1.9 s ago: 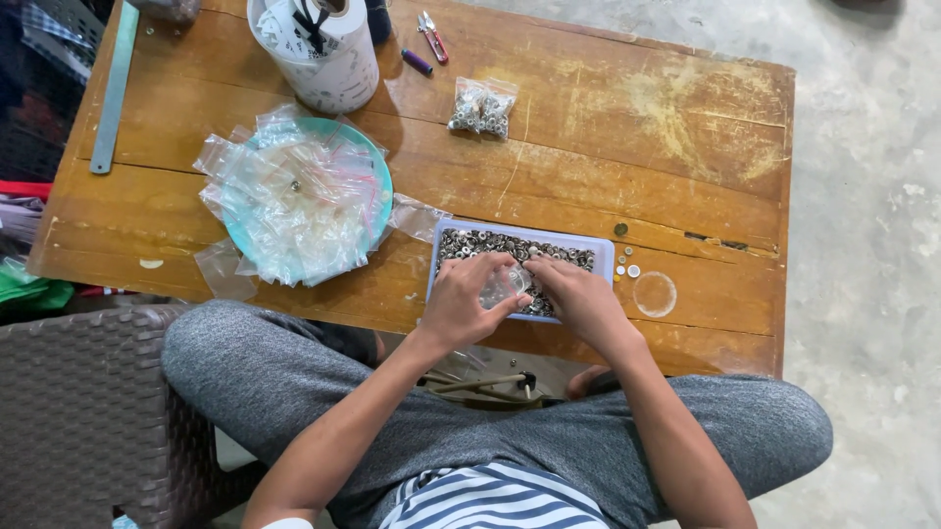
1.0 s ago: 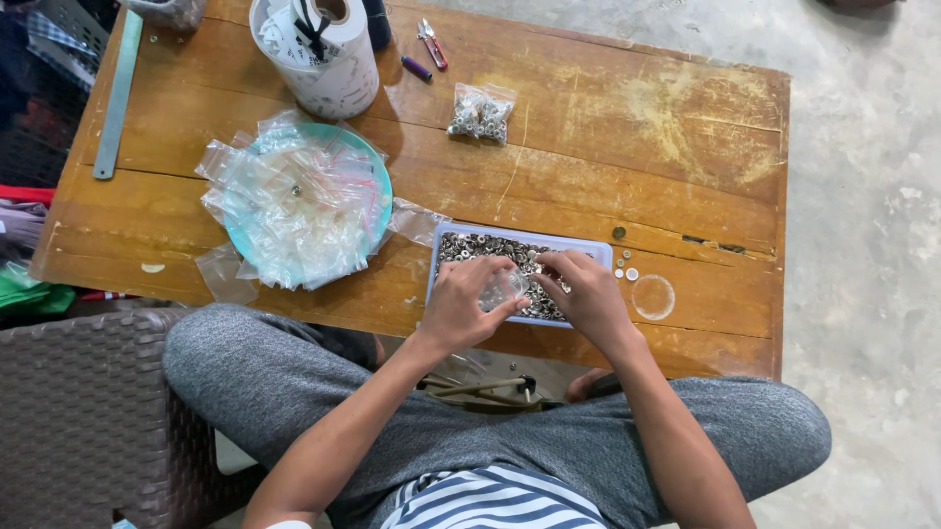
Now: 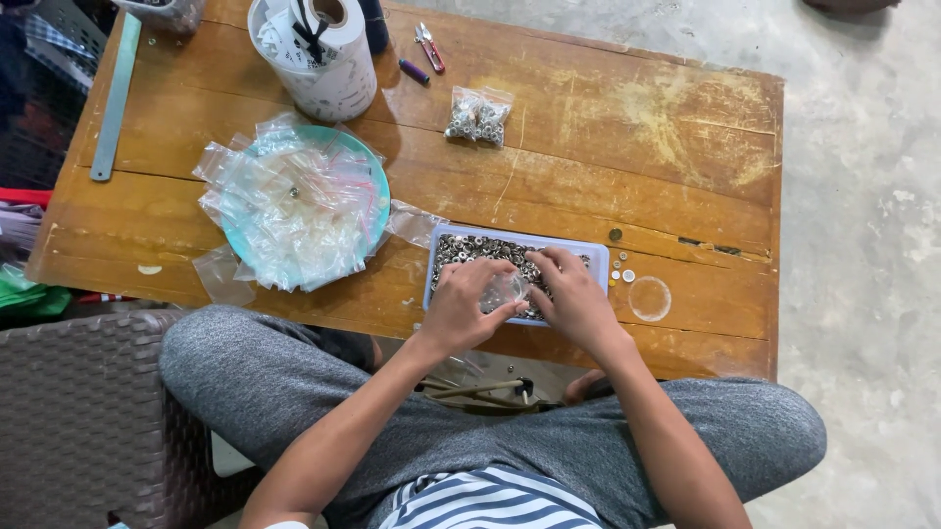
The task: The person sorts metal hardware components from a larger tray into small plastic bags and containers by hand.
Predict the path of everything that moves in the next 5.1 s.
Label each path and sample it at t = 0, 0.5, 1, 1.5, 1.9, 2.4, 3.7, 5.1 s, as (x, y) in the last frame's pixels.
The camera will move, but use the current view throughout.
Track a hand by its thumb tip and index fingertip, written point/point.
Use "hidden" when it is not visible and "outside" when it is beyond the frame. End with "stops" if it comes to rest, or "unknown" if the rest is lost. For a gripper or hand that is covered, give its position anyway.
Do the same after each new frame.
left hand: (524, 308)/(517, 272) (525, 309)/(517, 270) (525, 309)/(515, 270) (522, 312)/(520, 272) (523, 295)/(515, 266) (529, 311)/(527, 269) (526, 305)/(514, 268) (520, 292)/(501, 262)
right hand: (533, 286)/(527, 252) (531, 279)/(529, 274) (531, 274)/(527, 278) (526, 293)/(526, 285) (530, 286)/(532, 256) (538, 286)/(530, 280) (523, 286)/(518, 284) (534, 276)/(528, 268)

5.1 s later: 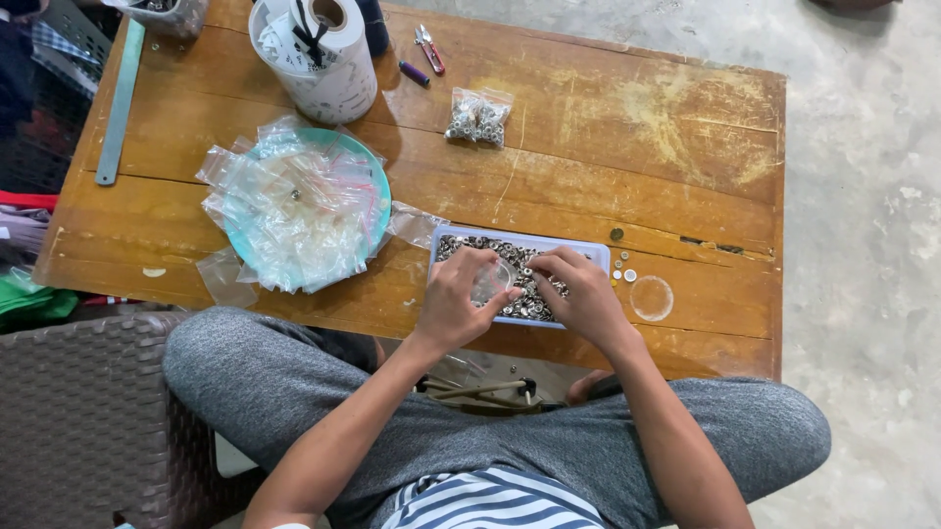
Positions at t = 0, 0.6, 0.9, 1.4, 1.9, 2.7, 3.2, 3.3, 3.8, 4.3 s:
small clear plastic zip bag: (491, 282) (502, 291) (495, 284) (494, 285) (499, 286) (506, 295) (497, 287) (494, 286) (499, 291) (501, 292)
left hand: (519, 292)/(500, 262) (520, 303)/(515, 272) (520, 297)/(508, 267) (519, 298)/(508, 268) (523, 299)/(508, 268) (529, 309)/(519, 275) (522, 300)/(508, 269) (519, 299)/(506, 268) (525, 302)/(512, 273) (525, 305)/(511, 274)
right hand: (534, 277)/(527, 268) (529, 282)/(522, 275) (532, 303)/(537, 266) (530, 300)/(515, 277) (556, 286)/(535, 259) (534, 286)/(512, 261) (544, 292)/(538, 285) (538, 308)/(549, 309) (536, 293)/(528, 284) (543, 291)/(530, 276)

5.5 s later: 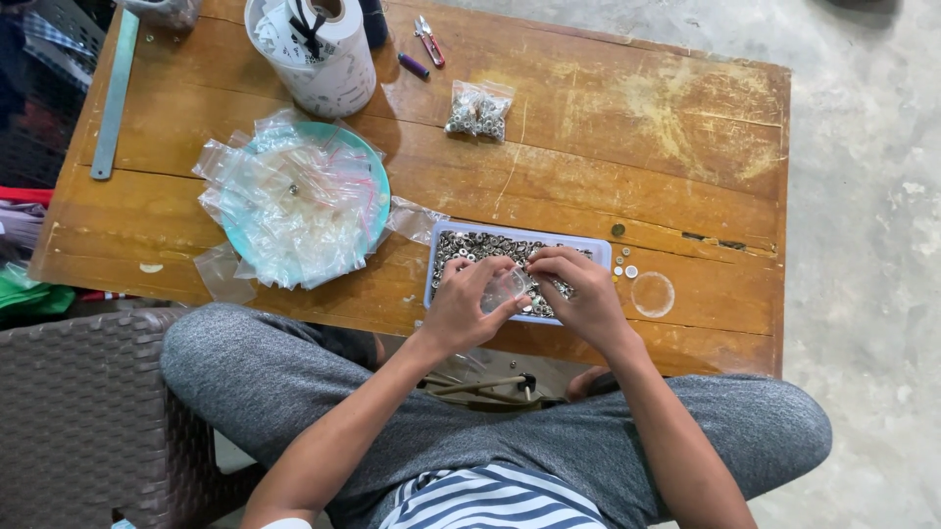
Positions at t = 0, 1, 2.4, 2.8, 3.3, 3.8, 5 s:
small clear plastic zip bag: (506, 288) (502, 290) (503, 305) stops
left hand: (530, 304)/(518, 271) (528, 301)/(511, 267) (520, 294)/(524, 284) (515, 291)/(527, 284) (520, 296)/(523, 287) (528, 304)/(522, 280) (516, 315)/(509, 296)
right hand: (536, 275)/(529, 271) (521, 283)/(530, 278) (525, 289)/(521, 277) (527, 290)/(525, 268) (526, 293)/(518, 283) (529, 291)/(526, 281) (526, 309)/(516, 298)

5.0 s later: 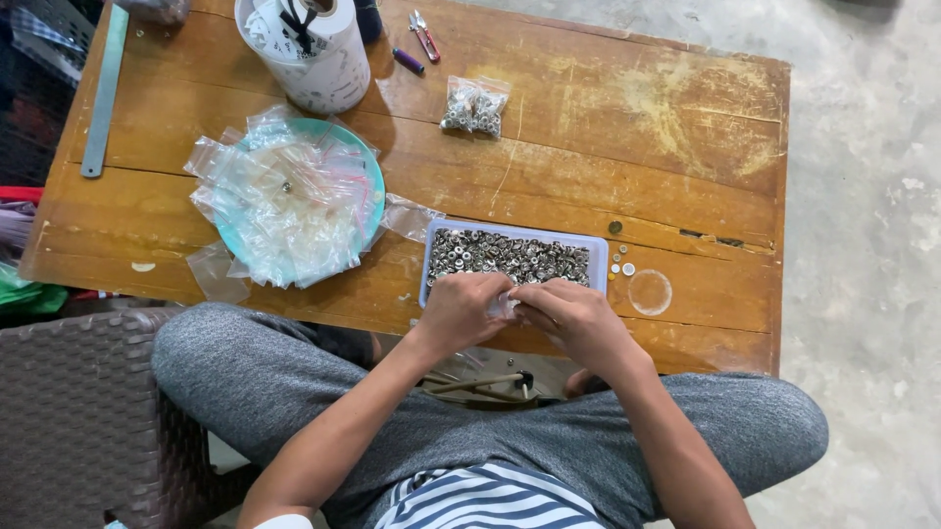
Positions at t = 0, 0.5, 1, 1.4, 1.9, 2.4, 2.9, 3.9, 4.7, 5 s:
small clear plastic zip bag: (503, 306) (499, 298) (505, 288) stops
left hand: (516, 315)/(508, 295) (521, 309)/(504, 291) (526, 308)/(517, 275) (528, 308)/(515, 271) (524, 306)/(511, 277) (521, 303)/(515, 276) (522, 308)/(516, 265) stops
right hand: (525, 308)/(515, 298) (509, 315)/(507, 306) (521, 295)/(523, 291) (525, 295)/(522, 292) (529, 301)/(532, 265) (540, 280)/(531, 271) (539, 277)/(526, 266) (531, 282)/(529, 269) (526, 286)/(534, 279) (532, 280)/(526, 269)

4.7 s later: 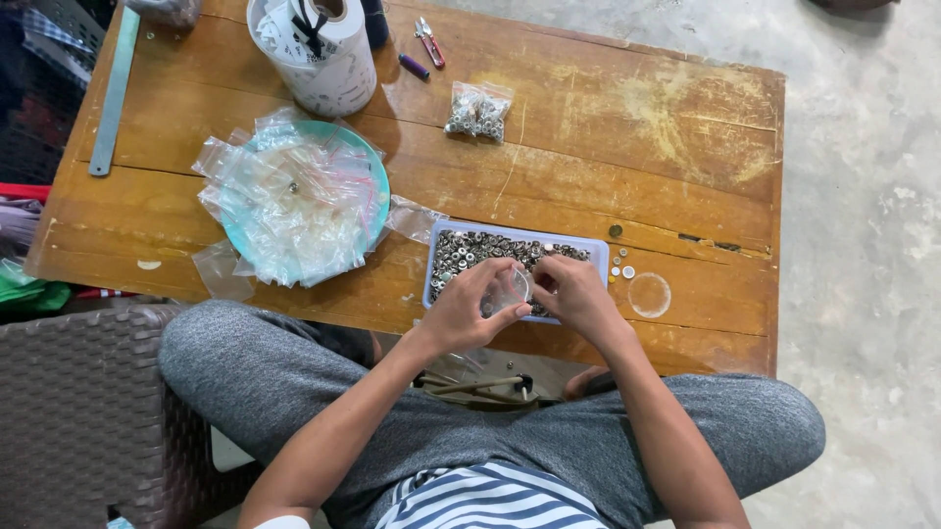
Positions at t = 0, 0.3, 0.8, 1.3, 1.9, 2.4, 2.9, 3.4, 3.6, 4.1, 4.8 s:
right hand: (527, 288)/(535, 281) (534, 282)/(528, 271) (533, 279)/(529, 264) (541, 277)/(537, 257) (532, 290)/(528, 270) (531, 288)/(525, 275) (545, 277)/(536, 270) (528, 302)/(522, 270) (530, 298)/(530, 293) (537, 282)/(529, 274) (523, 287)/(521, 275)

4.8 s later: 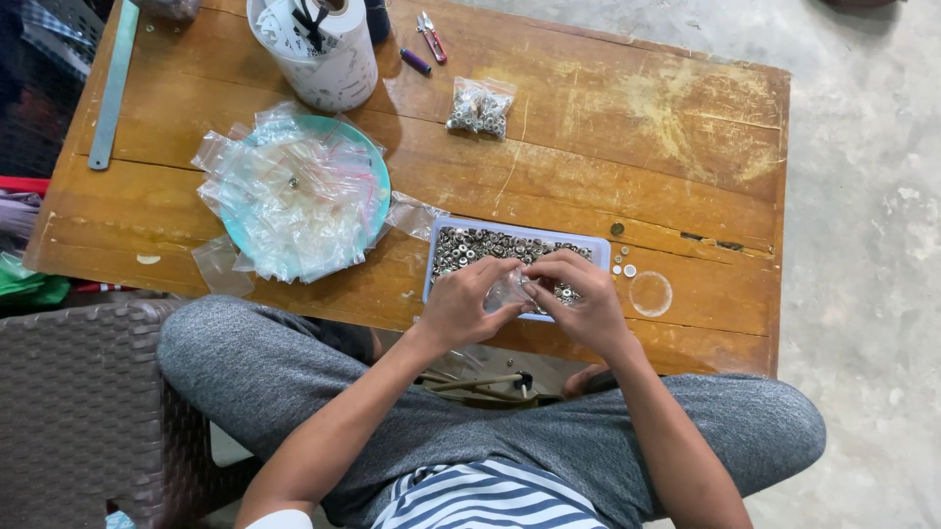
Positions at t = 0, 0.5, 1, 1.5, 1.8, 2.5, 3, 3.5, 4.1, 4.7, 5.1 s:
right hand: (526, 284)/(523, 272) (529, 291)/(526, 275) (544, 284)/(536, 281) (537, 276)/(545, 265) (527, 278)/(527, 274) (529, 285)/(525, 270) (535, 273)/(523, 256) (547, 258)/(540, 242) (529, 272)/(527, 268) (537, 264)/(528, 249) (524, 301)/(520, 290)

